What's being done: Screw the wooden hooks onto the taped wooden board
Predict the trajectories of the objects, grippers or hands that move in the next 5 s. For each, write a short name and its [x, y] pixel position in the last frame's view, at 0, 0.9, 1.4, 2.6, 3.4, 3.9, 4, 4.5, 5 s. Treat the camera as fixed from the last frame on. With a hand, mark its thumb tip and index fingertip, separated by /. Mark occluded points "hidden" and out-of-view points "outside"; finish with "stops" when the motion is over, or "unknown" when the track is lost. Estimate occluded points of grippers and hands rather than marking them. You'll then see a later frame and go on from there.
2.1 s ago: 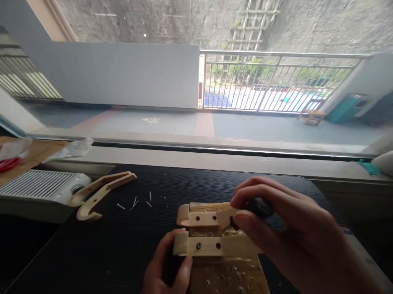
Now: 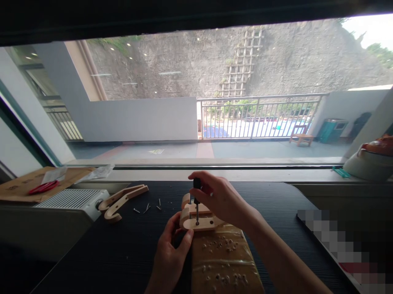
left hand: [191, 229]/[184, 213] [191, 228]/[184, 213] [192, 228]/[185, 213] [192, 228]/[185, 213] [192, 228]/[185, 213] [182, 222]/[173, 205] [167, 204]/[161, 191] [184, 175]/[185, 174] [187, 223]/[191, 203]

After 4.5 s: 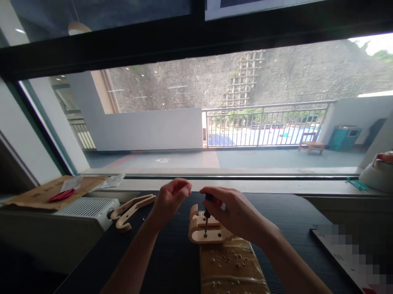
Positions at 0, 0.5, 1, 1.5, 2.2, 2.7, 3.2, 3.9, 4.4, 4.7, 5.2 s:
left hand: [192, 187]/[193, 187] [195, 236]/[199, 216] [204, 237]/[208, 228] [206, 234]/[208, 216] [200, 236]/[205, 215] [199, 240]/[205, 215] [200, 238]/[206, 214] [201, 238]/[206, 214] [197, 240]/[201, 211] [201, 242]/[205, 213] [201, 239]/[205, 213]

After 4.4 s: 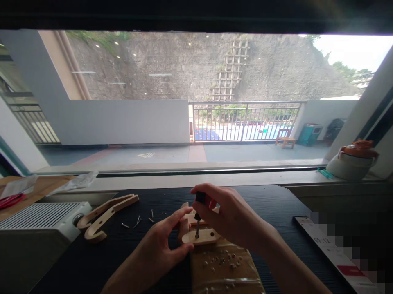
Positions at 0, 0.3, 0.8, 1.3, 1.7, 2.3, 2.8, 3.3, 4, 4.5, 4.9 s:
right hand: [198, 204]/[191, 195] [199, 210]/[189, 196] [199, 203]/[190, 191] [197, 202]/[190, 190] [196, 204]/[190, 188] [198, 201]/[202, 196] [197, 201]/[199, 195] [195, 200]/[196, 191] [195, 201]/[198, 192] [197, 205]/[192, 195] [197, 205]/[191, 195]

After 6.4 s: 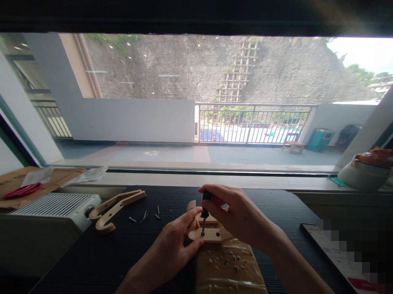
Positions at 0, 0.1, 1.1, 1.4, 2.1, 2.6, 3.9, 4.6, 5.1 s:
right hand: [206, 203]/[198, 194] [204, 202]/[200, 194] [206, 201]/[203, 191] [206, 200]/[204, 190] [207, 203]/[202, 195] [208, 202]/[204, 195] [207, 196]/[206, 192] [208, 202]/[198, 193] [206, 203]/[202, 196]

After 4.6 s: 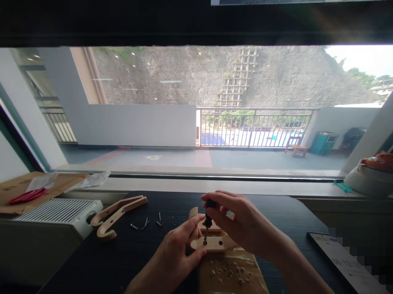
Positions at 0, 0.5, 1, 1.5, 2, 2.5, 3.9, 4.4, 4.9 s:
right hand: [210, 210]/[201, 201] [209, 211]/[204, 204] [208, 211]/[202, 198] [209, 206]/[207, 200] [208, 206]/[207, 201] [210, 201]/[210, 198] [208, 205]/[211, 205] stops

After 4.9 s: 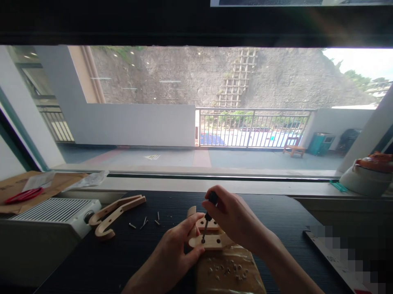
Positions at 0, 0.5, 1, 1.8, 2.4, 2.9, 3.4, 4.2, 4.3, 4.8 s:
right hand: [207, 204]/[208, 204] [206, 204]/[208, 205] [206, 208]/[204, 204] [208, 201]/[206, 197] [210, 201]/[205, 195] [210, 199]/[206, 193] [208, 202]/[202, 192] [205, 209]/[199, 197] [207, 206]/[203, 195] [206, 209]/[207, 208]

